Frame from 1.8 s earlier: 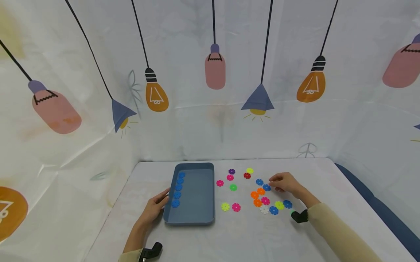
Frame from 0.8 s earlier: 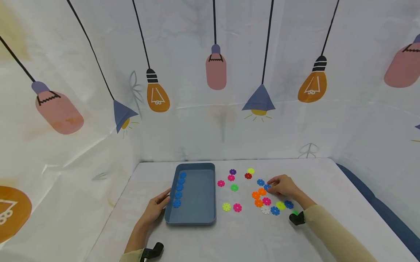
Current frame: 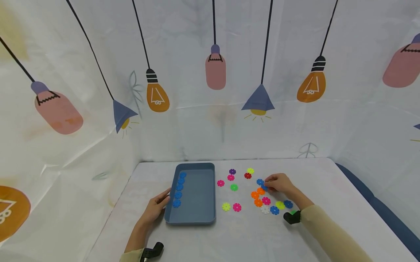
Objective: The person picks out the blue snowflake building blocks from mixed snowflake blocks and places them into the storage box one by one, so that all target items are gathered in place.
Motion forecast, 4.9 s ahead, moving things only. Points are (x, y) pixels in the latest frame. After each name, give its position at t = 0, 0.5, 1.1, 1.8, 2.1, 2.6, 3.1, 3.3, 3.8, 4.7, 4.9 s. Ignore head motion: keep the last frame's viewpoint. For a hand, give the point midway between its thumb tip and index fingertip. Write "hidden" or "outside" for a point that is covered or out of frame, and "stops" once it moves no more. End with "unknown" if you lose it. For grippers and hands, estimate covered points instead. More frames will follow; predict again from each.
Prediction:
blue snowflake block: (264, 187) (249, 183) (233, 178) (217, 174) (212, 174) (202, 172) (199, 173) (198, 173) (195, 173) stops
right hand: (267, 185) (252, 181) (235, 177) (218, 173) (213, 173) (204, 171) (200, 171) (199, 172) (196, 172) stops

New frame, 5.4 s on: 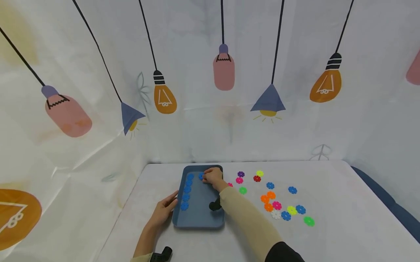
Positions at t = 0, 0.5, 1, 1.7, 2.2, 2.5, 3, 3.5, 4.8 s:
right hand: (203, 176) (204, 177) (203, 178) (202, 179) (200, 177) (210, 179) (242, 182) (265, 181) (273, 188)

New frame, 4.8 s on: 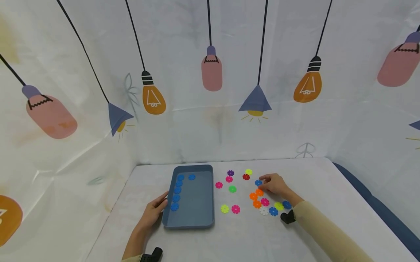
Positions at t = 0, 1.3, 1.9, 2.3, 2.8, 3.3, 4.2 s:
blue snowflake block: (259, 183) (255, 183) (241, 180) (229, 179) (217, 178) (206, 177) (195, 179)
right hand: (261, 186) (256, 186) (242, 182) (229, 182) (217, 180) (205, 179) (195, 181)

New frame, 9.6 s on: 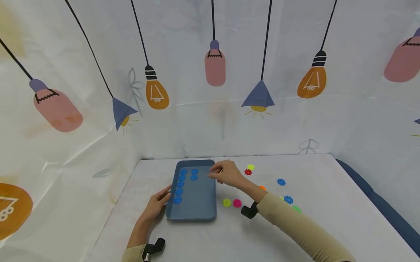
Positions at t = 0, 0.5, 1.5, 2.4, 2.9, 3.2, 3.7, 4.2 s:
blue snowflake block: (274, 206) (274, 206) (274, 206) (274, 206) (274, 206) (275, 205) (274, 206) (265, 207)
right hand: (209, 177) (240, 183) (278, 201) (279, 208) (278, 209) (277, 209) (278, 210) (269, 207)

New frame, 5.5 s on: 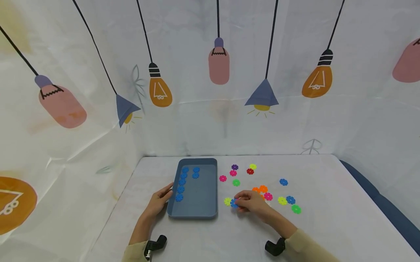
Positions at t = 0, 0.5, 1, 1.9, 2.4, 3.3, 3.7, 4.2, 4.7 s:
blue snowflake block: (234, 203) (223, 199) (212, 196) (198, 191) (194, 188) (192, 184) stops
right hand: (236, 203) (224, 198) (212, 194) (198, 189) (194, 186) (192, 181) stops

